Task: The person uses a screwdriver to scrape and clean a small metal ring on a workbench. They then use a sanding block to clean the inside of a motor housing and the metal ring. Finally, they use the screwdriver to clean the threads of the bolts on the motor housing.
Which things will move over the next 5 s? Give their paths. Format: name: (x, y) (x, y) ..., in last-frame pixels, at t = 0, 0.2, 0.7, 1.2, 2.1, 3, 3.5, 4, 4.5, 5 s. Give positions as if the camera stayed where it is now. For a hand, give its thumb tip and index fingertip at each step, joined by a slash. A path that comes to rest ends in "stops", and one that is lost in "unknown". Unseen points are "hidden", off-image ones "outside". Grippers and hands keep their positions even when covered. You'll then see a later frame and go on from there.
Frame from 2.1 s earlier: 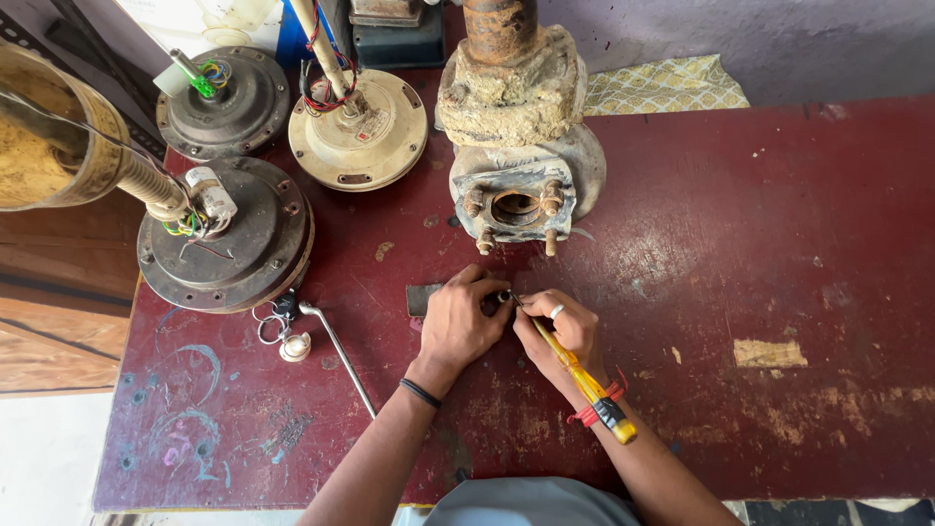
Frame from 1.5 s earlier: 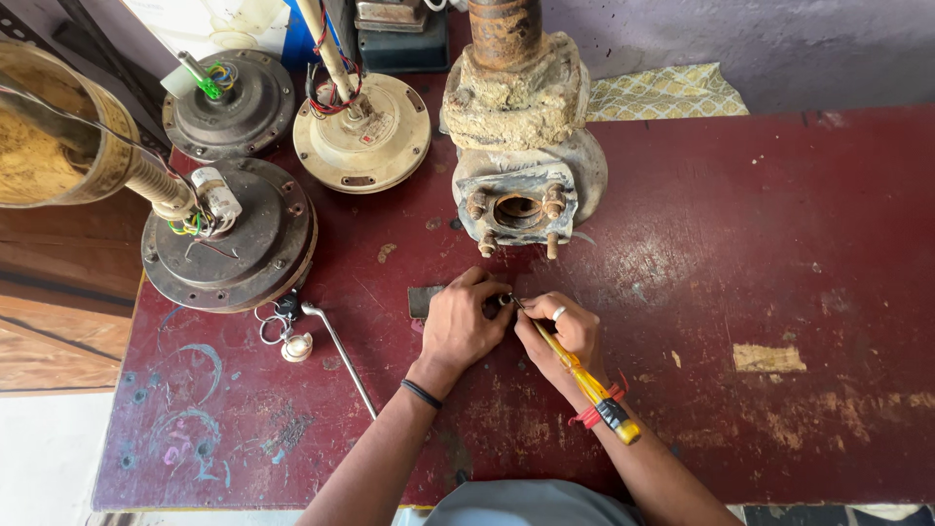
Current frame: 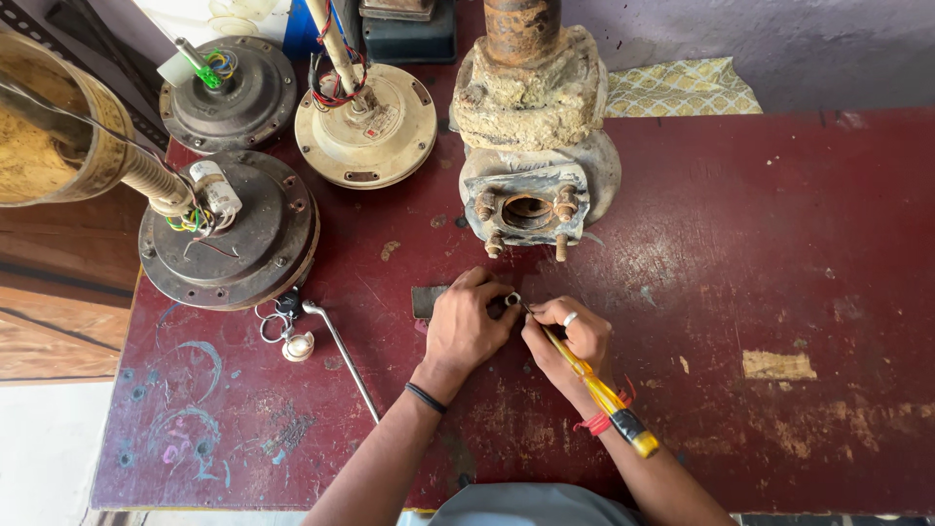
left hand: (515, 308)/(510, 293) (515, 308)/(510, 294) (515, 309)/(508, 292) (515, 309)/(510, 293) (516, 309)/(511, 293) (515, 313)/(516, 274) (514, 310)/(509, 293) (513, 313)/(514, 273) (512, 311)/(511, 284) (511, 310)/(510, 284)

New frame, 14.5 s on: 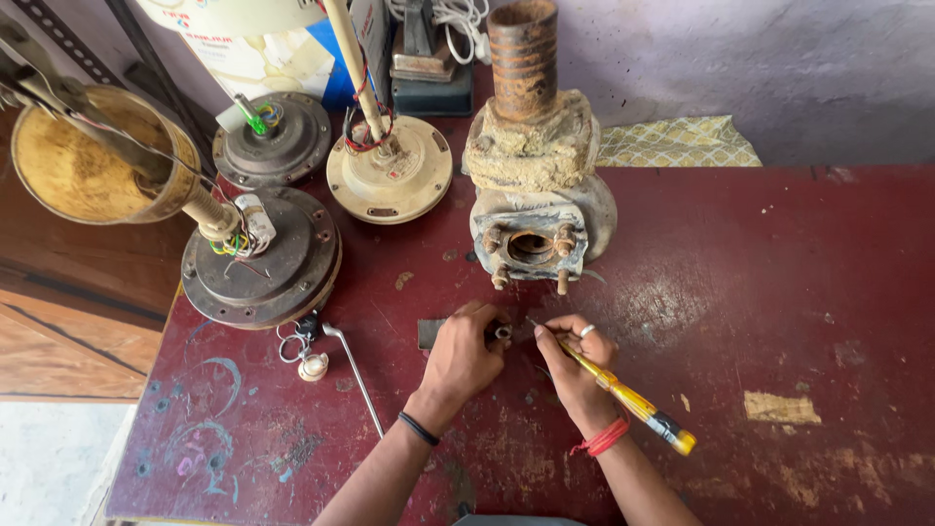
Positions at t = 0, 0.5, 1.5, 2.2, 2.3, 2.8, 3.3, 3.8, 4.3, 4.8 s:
yellow-handled screwdriver: (615, 387) (602, 382) (594, 402) (597, 396) (599, 399) (599, 397) (599, 399) (601, 399) (599, 396) (601, 391)
right hand: (542, 330)/(544, 332) (527, 334)/(529, 334) (524, 337)/(532, 346) stops

